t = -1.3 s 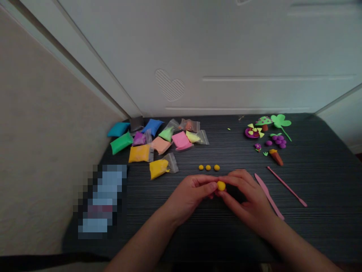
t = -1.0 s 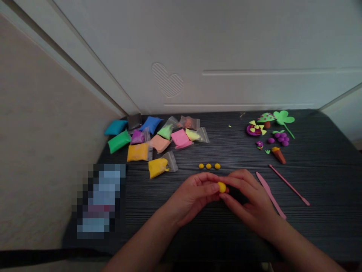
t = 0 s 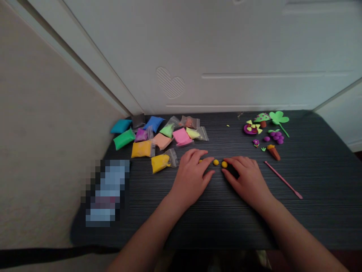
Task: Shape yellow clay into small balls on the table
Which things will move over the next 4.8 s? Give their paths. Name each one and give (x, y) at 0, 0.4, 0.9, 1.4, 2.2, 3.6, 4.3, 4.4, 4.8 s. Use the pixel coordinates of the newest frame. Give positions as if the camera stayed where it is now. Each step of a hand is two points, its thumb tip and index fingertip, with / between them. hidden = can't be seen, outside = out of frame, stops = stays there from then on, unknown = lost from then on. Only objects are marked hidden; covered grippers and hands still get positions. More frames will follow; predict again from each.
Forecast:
large yellow clay ball: (225, 164) (224, 170) (216, 184) (216, 184) (215, 184) (217, 182) (215, 184) stops
left hand: (212, 170)/(214, 159) (214, 169)/(217, 160) (210, 182)/(212, 181) (212, 186)/(211, 184) (213, 185)/(212, 184) (213, 190)/(212, 185) (214, 187)/(215, 181) stops
right hand: (225, 170)/(223, 162) (223, 175)/(226, 171) (217, 192)/(220, 181) (223, 185)/(220, 185) stops

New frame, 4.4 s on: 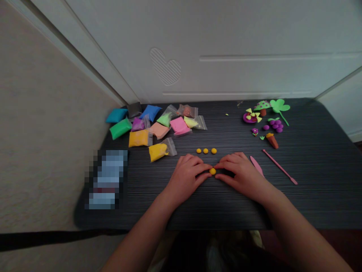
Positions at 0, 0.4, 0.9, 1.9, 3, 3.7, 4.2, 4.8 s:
left hand: (210, 174)/(213, 169) (210, 175)/(212, 168) (210, 174)/(211, 173) (211, 173)/(209, 174) (207, 168)/(208, 168) (199, 163)/(203, 165) (189, 116)/(192, 116) (133, 115)/(129, 110)
right hand: (218, 177)/(214, 170) (218, 174)/(215, 171) (219, 173)/(216, 173) (219, 173)/(217, 173) (217, 160)/(215, 156) (218, 159)/(215, 154) (219, 158)/(215, 151) (221, 158)/(217, 151)

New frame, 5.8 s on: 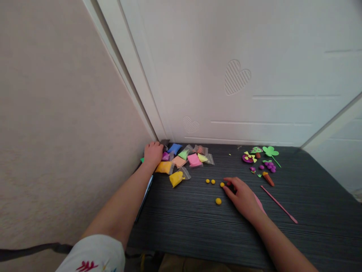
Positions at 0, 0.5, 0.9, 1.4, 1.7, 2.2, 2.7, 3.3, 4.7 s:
bag of black clay: (166, 144) (167, 142) (166, 146) (167, 145) (169, 144) (181, 144) (191, 153) hidden (164, 148)

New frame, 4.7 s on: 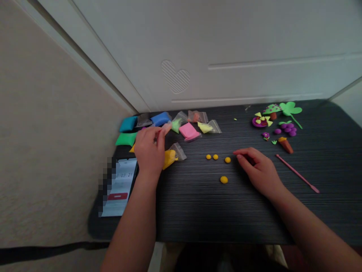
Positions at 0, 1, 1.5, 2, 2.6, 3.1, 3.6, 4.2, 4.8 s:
bag of peach clay: (165, 129) (235, 164) (246, 202) (218, 215) (225, 208) (224, 211) (222, 211) (222, 225) (230, 229)
left hand: (164, 133)/(163, 132) (215, 173)/(217, 166) (238, 230)/(230, 232) (237, 251)/(240, 268) (234, 238)/(229, 247) (234, 259)/(247, 271) (229, 253)/(236, 258) (218, 250)/(219, 268) (223, 244)/(225, 263)
right hand: (239, 157)/(234, 154) (254, 168)/(241, 153) (263, 201)/(254, 182) (243, 257)/(237, 242) (241, 232)/(242, 241) (246, 251)/(238, 242) (236, 240)/(240, 259) (244, 240)/(251, 261) (246, 242)/(253, 266)

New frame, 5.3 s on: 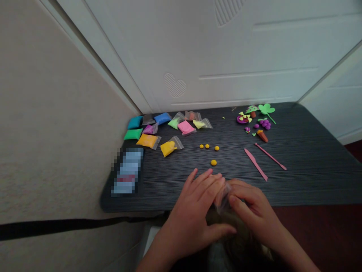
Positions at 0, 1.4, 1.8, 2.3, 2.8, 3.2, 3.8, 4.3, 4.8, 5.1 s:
bag of peach clay: (221, 194) (218, 222) (220, 223) (228, 191) (234, 208) (223, 204) (223, 196) (231, 202) (223, 223) (232, 232)
left hand: (229, 225)/(226, 185) (231, 240)/(223, 211) (229, 237)/(225, 210) (219, 204)/(209, 172) (224, 212)/(230, 239) (225, 213)/(224, 206) (216, 197)/(217, 199) (214, 196)/(219, 201) (223, 231)/(223, 208) (226, 236)/(230, 222)
right hand: (229, 199)/(223, 212) (234, 244)/(222, 226) (234, 253)/(230, 241) (234, 195)/(229, 184) (248, 208)/(236, 193) (230, 212)/(222, 188) (227, 203)/(222, 197) (246, 196)/(233, 200) (228, 216)/(220, 214) (227, 218)/(218, 211)

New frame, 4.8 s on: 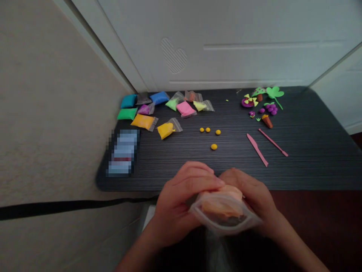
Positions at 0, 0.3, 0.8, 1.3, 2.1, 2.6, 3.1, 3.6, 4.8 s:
bag of peach clay: (223, 204) (233, 213) (232, 217) (232, 224) (221, 188) (218, 192) (215, 196) (213, 181) (218, 175)
left hand: (223, 211)/(225, 189) (228, 217)/(234, 203) (222, 210)/(231, 213) (222, 216)/(232, 218) (212, 195)/(217, 203) unknown
right hand: (227, 198)/(219, 196) (226, 200)/(217, 192) (237, 231)/(232, 200) (240, 233)/(233, 222) (230, 217)/(235, 209) unknown

